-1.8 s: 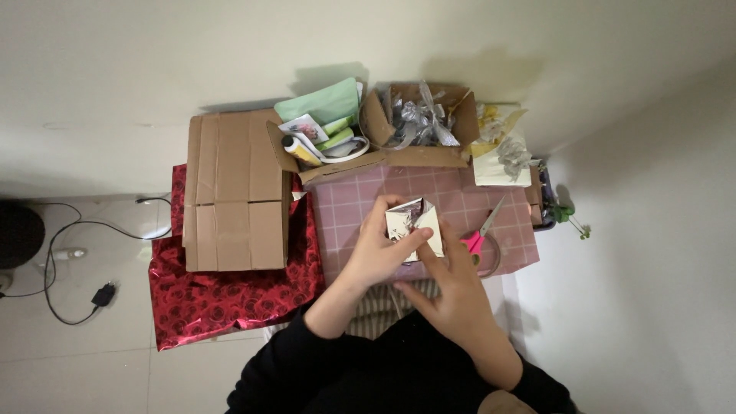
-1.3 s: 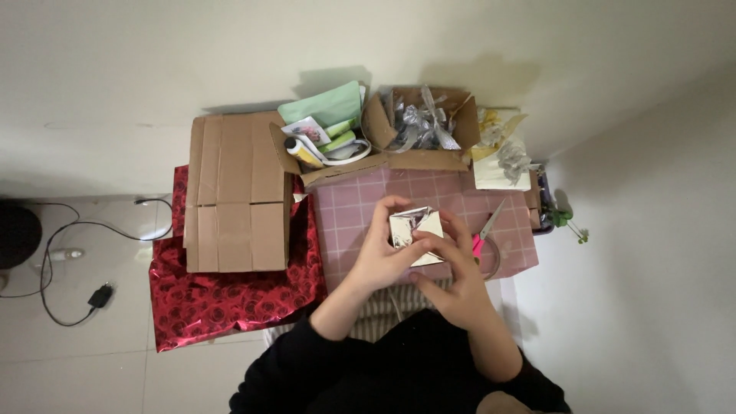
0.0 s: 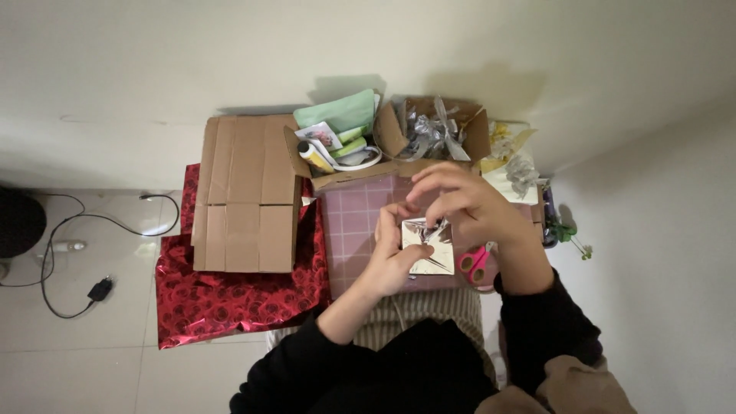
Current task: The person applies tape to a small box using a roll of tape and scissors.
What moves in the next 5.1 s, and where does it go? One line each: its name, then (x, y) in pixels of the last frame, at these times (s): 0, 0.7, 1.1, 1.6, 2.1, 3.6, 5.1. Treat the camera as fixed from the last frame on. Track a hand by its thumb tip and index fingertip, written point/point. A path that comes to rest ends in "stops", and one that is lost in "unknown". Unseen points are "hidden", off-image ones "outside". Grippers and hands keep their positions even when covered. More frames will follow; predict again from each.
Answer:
right hand: (435, 198)/(429, 227) (446, 186)/(438, 204) (466, 247)/(459, 228) (461, 262)/(442, 240) (457, 301)/(442, 269) (462, 289)/(449, 268) (409, 306)/(419, 263)

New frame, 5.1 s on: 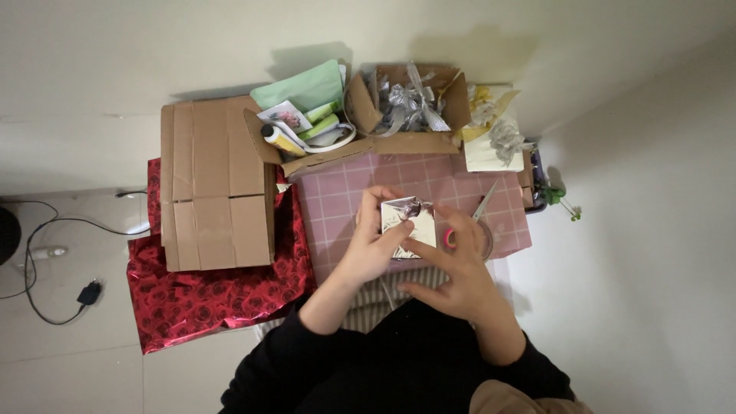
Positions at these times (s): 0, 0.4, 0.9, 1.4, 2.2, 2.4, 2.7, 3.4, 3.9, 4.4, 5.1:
right hand: (395, 288)/(402, 244) (421, 283)/(421, 236) (436, 241)/(410, 214) (441, 225)/(424, 187) (420, 185)/(418, 191) (436, 187)/(427, 180) (421, 199)/(421, 194) (455, 198)/(455, 191) (414, 202)/(413, 195) (461, 167)/(461, 167) (428, 230)/(425, 205)

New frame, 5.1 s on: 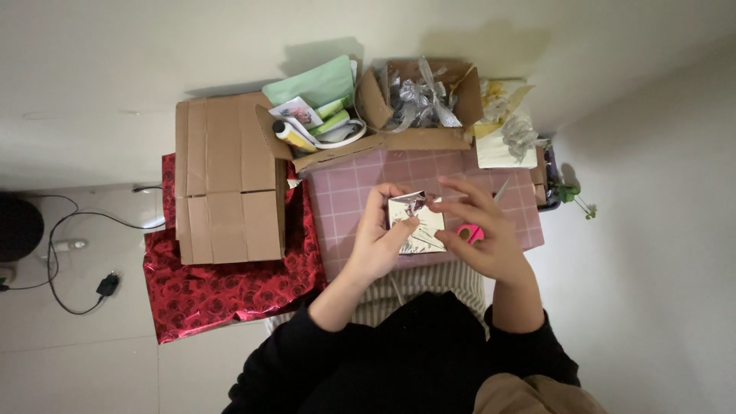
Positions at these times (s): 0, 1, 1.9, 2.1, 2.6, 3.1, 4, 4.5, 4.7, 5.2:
left hand: (418, 222)/(404, 198) (414, 222)/(400, 199) (411, 222)/(399, 199) (412, 220)/(400, 198) (413, 226)/(406, 199) (414, 222)/(411, 211) (416, 228)/(416, 226) (412, 227)/(412, 223) (412, 224)/(413, 210) (403, 222)/(386, 186)
right hand: (433, 231)/(431, 205) (439, 264)/(430, 246) (439, 276)/(435, 247) (421, 272)/(416, 242) (418, 275)/(419, 234) (431, 230)/(430, 192) (415, 265)/(422, 222) (412, 262)/(420, 230) (415, 257)/(436, 213) (407, 263)/(420, 233)

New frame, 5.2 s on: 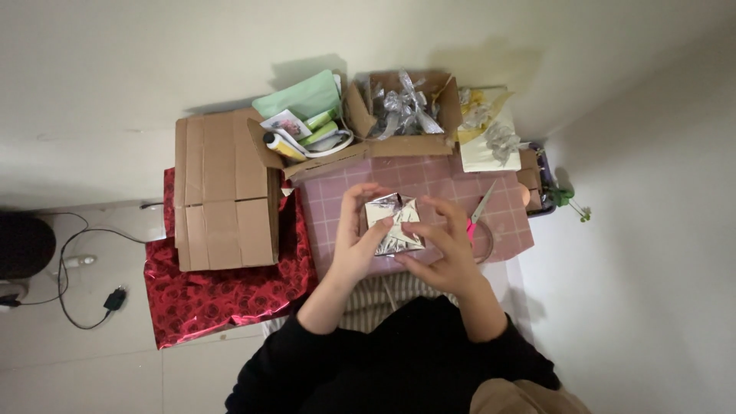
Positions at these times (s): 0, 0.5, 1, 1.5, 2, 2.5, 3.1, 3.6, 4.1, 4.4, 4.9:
small foil-wrapped box: (394, 224) (413, 222) stops
roll of clear tape: (473, 240) (473, 240) (468, 237) (479, 239) (504, 248) (508, 244) (496, 237) (498, 257) (492, 291) (485, 296) (476, 300)
left hand: (391, 216)/(374, 183) (470, 308)/(472, 311) (469, 269)/(476, 232) (488, 272)/(465, 213) (509, 293)/(480, 214) (492, 263)/(502, 254) (500, 270)/(499, 257) (509, 291)/(508, 226) (491, 332)/(515, 245) (483, 335)/(520, 256) (477, 338)/(511, 251)
right hand: (395, 256)/(406, 226) (494, 238)/(506, 215) (480, 245)/(491, 231) (498, 248)/(504, 232) (531, 259)/(537, 253) (530, 241)/(527, 233) (525, 243)/(529, 243) (517, 252)/(517, 256) (531, 232)/(534, 233) (524, 237)/(523, 237) (508, 244)/(506, 243)

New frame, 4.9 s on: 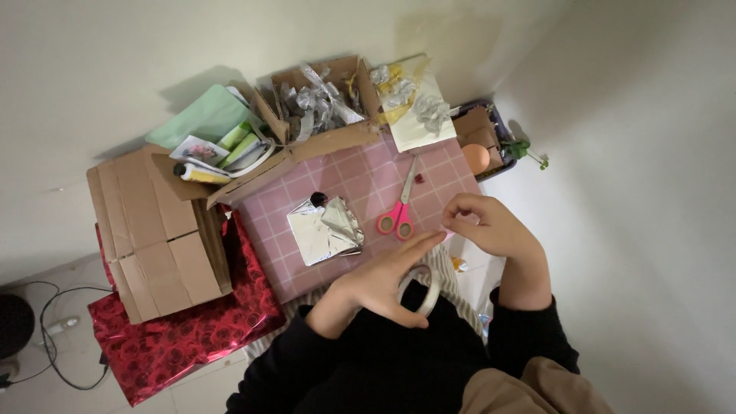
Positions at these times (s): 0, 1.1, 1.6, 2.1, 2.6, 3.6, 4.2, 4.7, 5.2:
pink-handled scissors: (401, 205) (404, 202) (421, 205) (473, 238) (469, 255) (437, 215) (419, 219) stops
roll of clear tape: (419, 292) (410, 271) (414, 271) (421, 267) (421, 268) (416, 221) (397, 234) stops
cut piece of clear tape: hidden hidden hidden hidden hidden hidden (441, 215) (430, 243) (411, 244)
left hand: (426, 330)/(445, 234) (428, 312)/(419, 211) (432, 308)/(422, 210) (433, 302)/(425, 202) (435, 306)/(430, 210) (437, 249)/(400, 176) (443, 244)/(436, 213) (418, 265)/(428, 243) (358, 315)/(360, 295)
right hand: (448, 225)/(446, 223) (399, 224)/(404, 201) (409, 231)/(423, 208) (480, 269)/(477, 235) (476, 292)/(463, 249) (433, 242)/(441, 217) (443, 221)/(436, 199) (435, 252)/(432, 244) (421, 265)/(429, 248)

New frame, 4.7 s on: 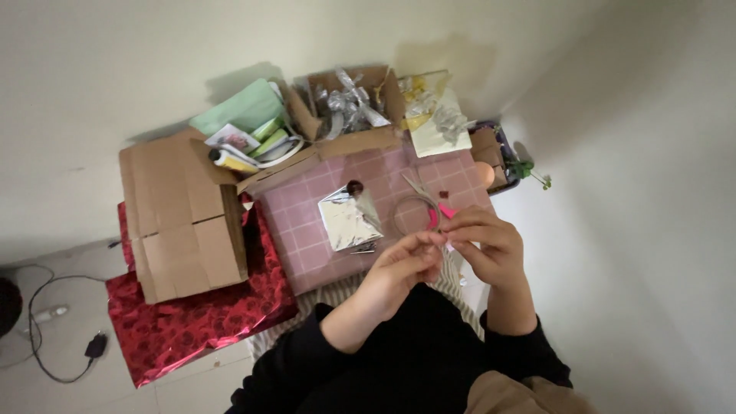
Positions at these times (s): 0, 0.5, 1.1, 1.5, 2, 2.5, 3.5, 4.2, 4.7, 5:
small foil-wrapped box: (350, 219) (350, 219) (356, 239) (362, 239) (354, 242) (357, 234) (354, 241) (361, 241) (366, 238) (368, 236)
cut piece of clear tape: (444, 236) (429, 233) (411, 243) (381, 282) (381, 277) (374, 267) hidden (412, 254) (396, 255) (387, 252)
left hand: (431, 256)/(442, 237) (376, 295)/(380, 275) (352, 250)/(331, 205) (355, 247)/(347, 212) (344, 246)/(340, 217) (346, 238)/(349, 226) (358, 245)/(344, 227) (361, 242)/(359, 234) (365, 239)/(357, 216) (369, 238)/(360, 215)
right hand: (450, 244)/(447, 236) (437, 253)/(447, 237) (420, 247)/(438, 231) (390, 301)/(398, 293) (398, 286)/(401, 291) (388, 285)/(387, 279) (382, 290)/(376, 271) (423, 260)/(433, 240) (405, 264)/(409, 246) (397, 262)/(400, 240)

